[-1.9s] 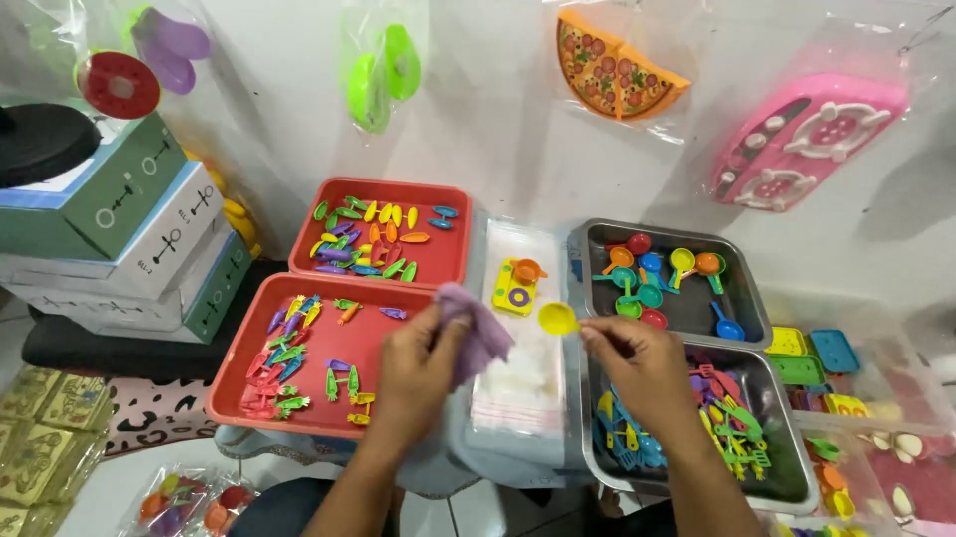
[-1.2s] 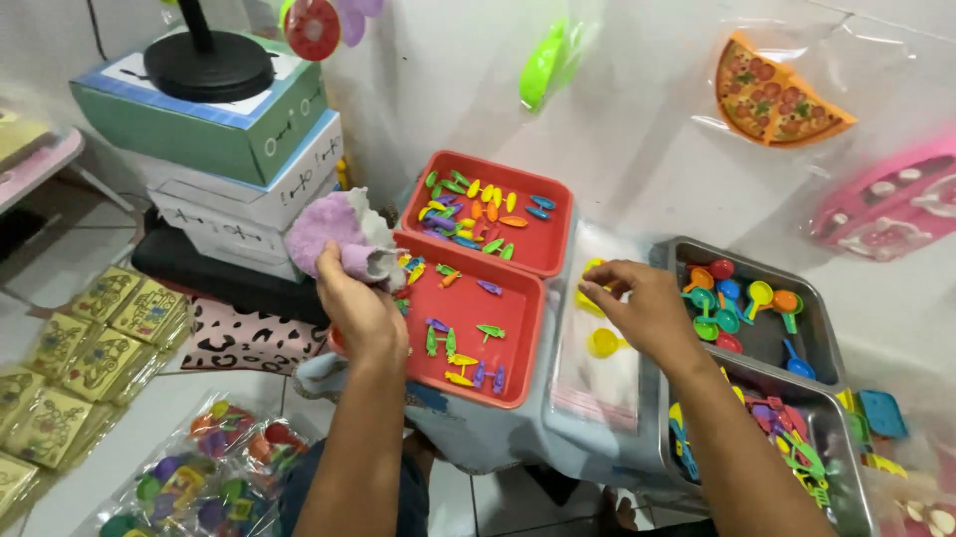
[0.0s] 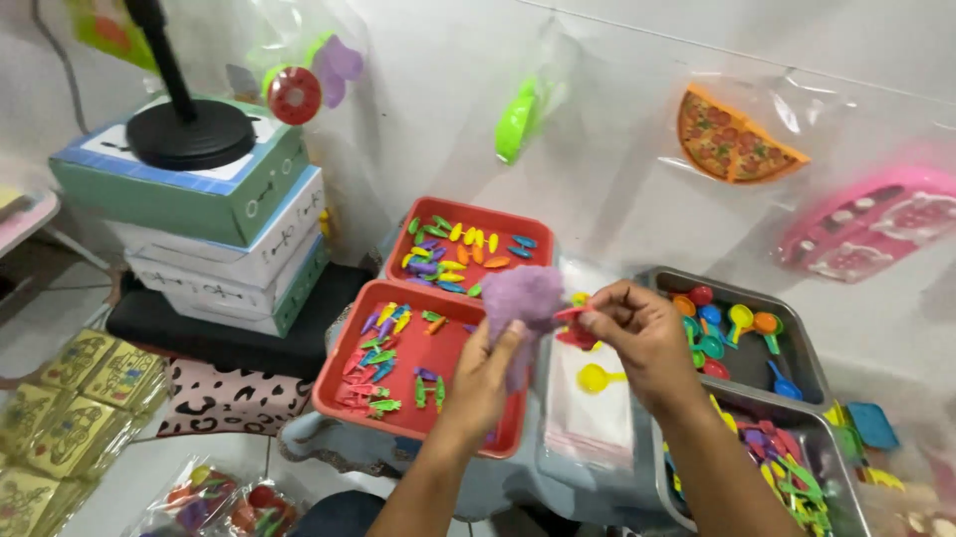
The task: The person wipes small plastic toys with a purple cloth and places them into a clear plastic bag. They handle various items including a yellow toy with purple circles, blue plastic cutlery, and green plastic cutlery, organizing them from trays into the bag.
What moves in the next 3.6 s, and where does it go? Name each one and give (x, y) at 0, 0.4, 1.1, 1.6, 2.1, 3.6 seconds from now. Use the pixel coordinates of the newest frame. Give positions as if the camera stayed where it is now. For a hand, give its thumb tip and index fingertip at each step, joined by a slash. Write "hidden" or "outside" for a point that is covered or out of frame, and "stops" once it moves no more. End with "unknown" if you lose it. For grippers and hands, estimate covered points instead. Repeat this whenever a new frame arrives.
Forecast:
purple and grey cloth: (523, 306) (627, 392) (640, 409) (634, 415) (636, 407) (611, 400)
small red toy food piece: (574, 325) (694, 383) hidden hidden hidden (679, 369)
left hand: (515, 326)/(527, 332) (623, 402)/(643, 390) (631, 406)/(641, 378) (616, 412)/(617, 390) (615, 394)/(628, 372) (613, 394)/(612, 378)
right hand: (588, 316)/(590, 308) (658, 389)/(665, 382) (654, 412)/(647, 389) (638, 404)/(629, 391) (638, 398)/(627, 384) (628, 401)/(626, 374)

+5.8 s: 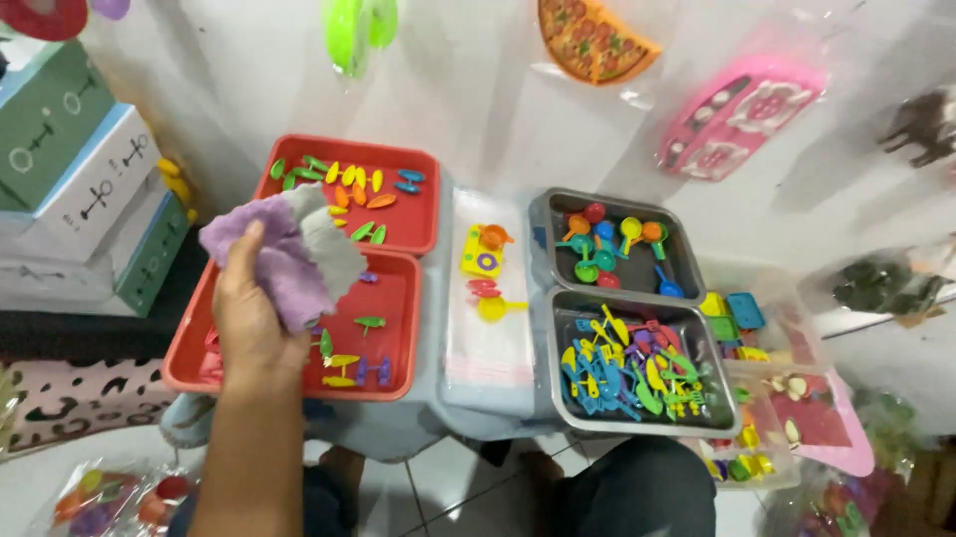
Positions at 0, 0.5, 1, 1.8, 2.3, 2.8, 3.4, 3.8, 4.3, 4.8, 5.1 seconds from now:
purple and grey cloth: (287, 254) (232, 254) (274, 248) hidden hidden (461, 427) (525, 314) (452, 271) (445, 275) (459, 279) (464, 288)
yellow toy cutlery set: (614, 324) (614, 324) (614, 324) (628, 307) (613, 311) (643, 275) (565, 280) (668, 260) (685, 306) stops
left hand: (253, 210)/(256, 222) (194, 207)/(206, 220) (243, 226)/(263, 204) unknown

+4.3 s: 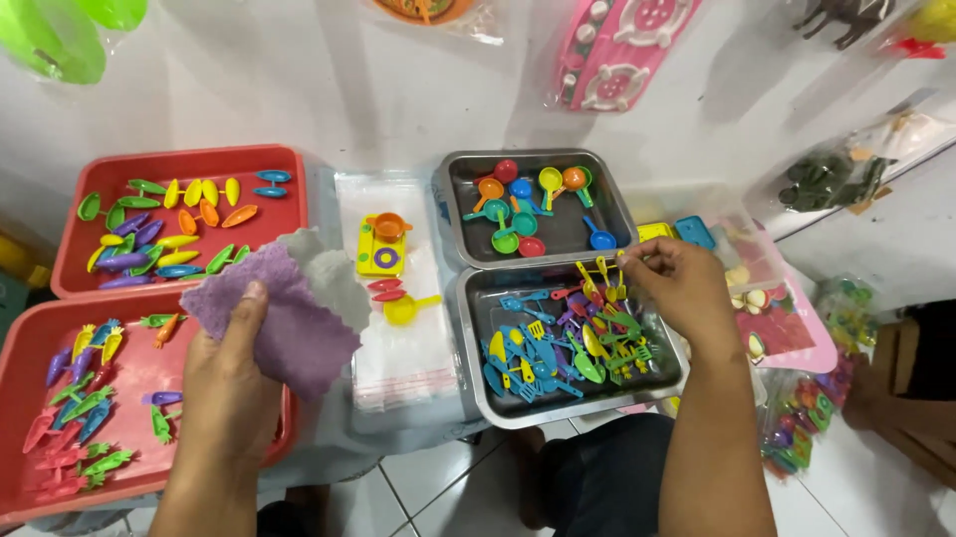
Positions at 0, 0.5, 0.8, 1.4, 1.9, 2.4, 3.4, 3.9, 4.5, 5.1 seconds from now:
purple and grey cloth: (288, 309) (307, 310) (325, 316) (390, 361) (411, 363) (413, 369) (398, 333) (395, 343) (386, 347) (394, 330)
blue toy cutlery set: (526, 304) (509, 317) (528, 301) (434, 324) (452, 333) (443, 310) (451, 321) (423, 312) (423, 312) (410, 288)
left hand: (250, 293)/(278, 284) (280, 295)/(307, 287) (284, 298)/(314, 282) (398, 352)/(416, 325) (382, 362)/(418, 343) (430, 359)/(412, 366) (399, 331)/(407, 323) (408, 334)/(412, 320) (401, 331)/(396, 317) (398, 324)/(404, 312)
right hand: (623, 266)/(621, 266) (531, 334)/(526, 319) (538, 310)/(544, 302) (442, 333)/(437, 292) (445, 316)/(447, 310) (437, 323)/(439, 294) (465, 308)/(459, 294) (448, 307)/(447, 293) (451, 313)/(453, 300) (437, 322)/(447, 271)

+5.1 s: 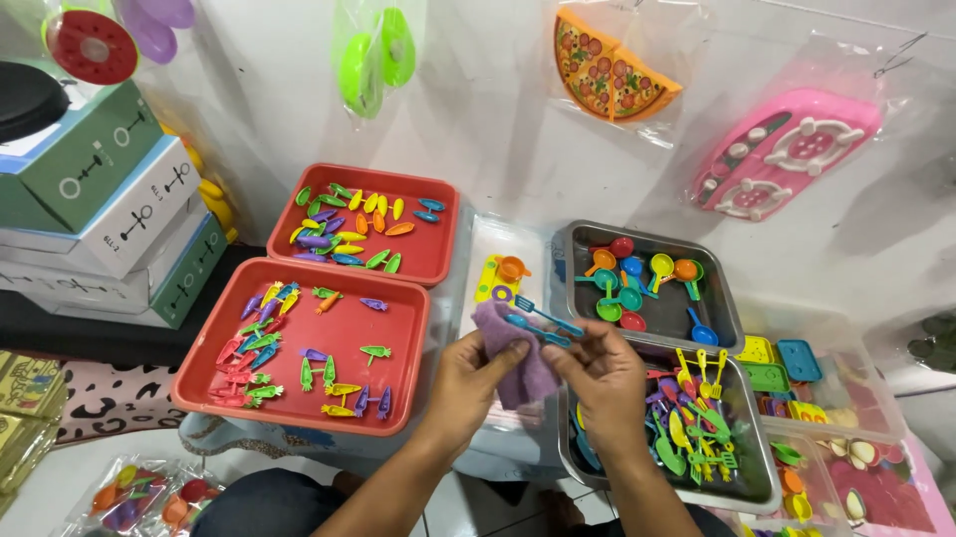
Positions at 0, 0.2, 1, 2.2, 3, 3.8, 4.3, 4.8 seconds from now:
purple and grey cloth: (514, 355) (509, 353) (519, 358) (528, 376) (490, 362) (491, 347) (497, 365) (498, 366)
blue toy cutlery set: (541, 324) (541, 319) (569, 342) (567, 344) hidden (485, 303) stops
left hand: (520, 350)/(525, 343) (512, 345)/(517, 333) (527, 375)/(533, 357) (530, 375)/(535, 371) (452, 362)/(492, 312) (483, 329)/(471, 334) (500, 385)/(459, 353) (491, 368)/(461, 358)
right hand: (552, 359)/(570, 318) (551, 359)/(566, 316) (558, 361)/(562, 320) (584, 343)/(586, 330) (518, 353)/(522, 324) (535, 347)/(530, 334) (530, 379)/(531, 373) (544, 390)/(538, 352)

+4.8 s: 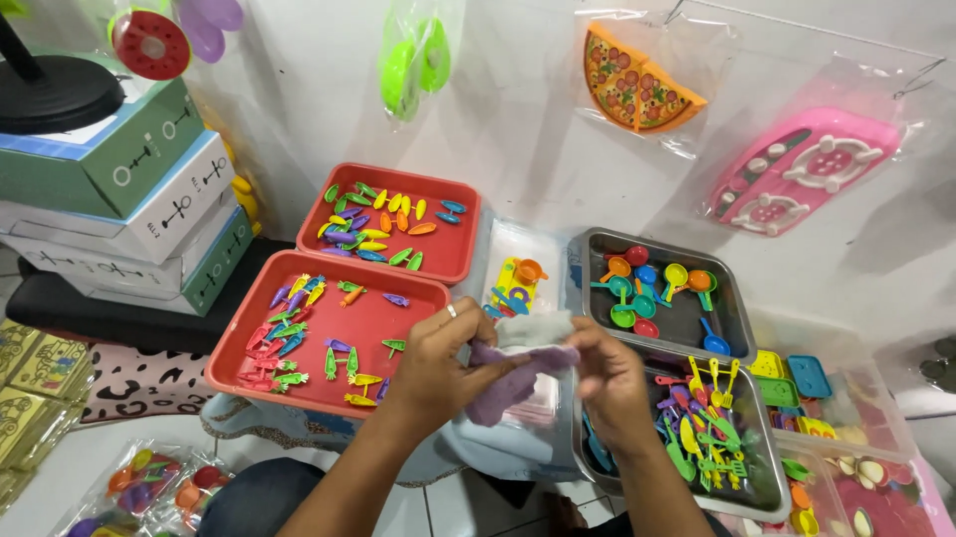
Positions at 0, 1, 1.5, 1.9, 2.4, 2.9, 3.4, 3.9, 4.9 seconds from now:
purple and grey cloth: (521, 362) (527, 369) (556, 368) (553, 378) (573, 332) (583, 340) (590, 330) (555, 345) (538, 376)
small green toy vegetable piece: (342, 359) (342, 359) (342, 359) (342, 359) (342, 359) (351, 346) (415, 342) (528, 342) (519, 337)
left hand: (516, 363)/(488, 352) (526, 369)/(503, 297) (532, 368)/(505, 357) (486, 372)/(474, 330) (301, 317)/(294, 307) (346, 369)/(344, 329) (408, 353)/(406, 339) (552, 362)/(543, 344) (529, 368)/(525, 317)
right hand: (565, 387)/(559, 351) (537, 371)/(570, 293) (585, 353)/(580, 334) (573, 358)/(562, 345) (600, 324)/(589, 318) (598, 329)/(587, 320) (607, 328)/(598, 312) (581, 366)/(562, 334) (539, 376)/(549, 368)

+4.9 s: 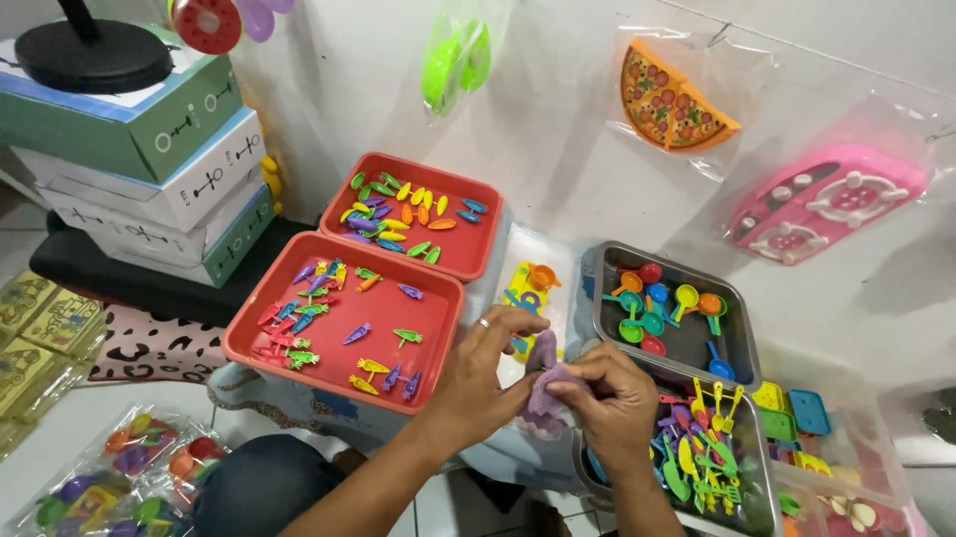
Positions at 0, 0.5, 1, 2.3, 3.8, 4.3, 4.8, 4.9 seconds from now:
purple and grey cloth: (548, 385) (548, 378) (575, 377) (576, 378) (627, 291) (584, 255) stops
small green toy vegetable piece: (534, 343) (531, 340) (558, 363) (549, 348) (534, 330) stops
left hand: (542, 376)/(543, 324) (540, 351)/(535, 333) (545, 365)/(545, 344) (545, 355)/(549, 338) (503, 364)/(508, 359) (498, 364)/(498, 363) (487, 348)/(503, 339) (486, 355)/(506, 342)
right hand: (550, 386)/(560, 378) (606, 359)/(563, 345) (559, 370)/(553, 351) (555, 366)/(560, 359) (641, 285)/(643, 281) (530, 361)/(529, 346) (527, 386)/(526, 376) (526, 385)/(526, 376)

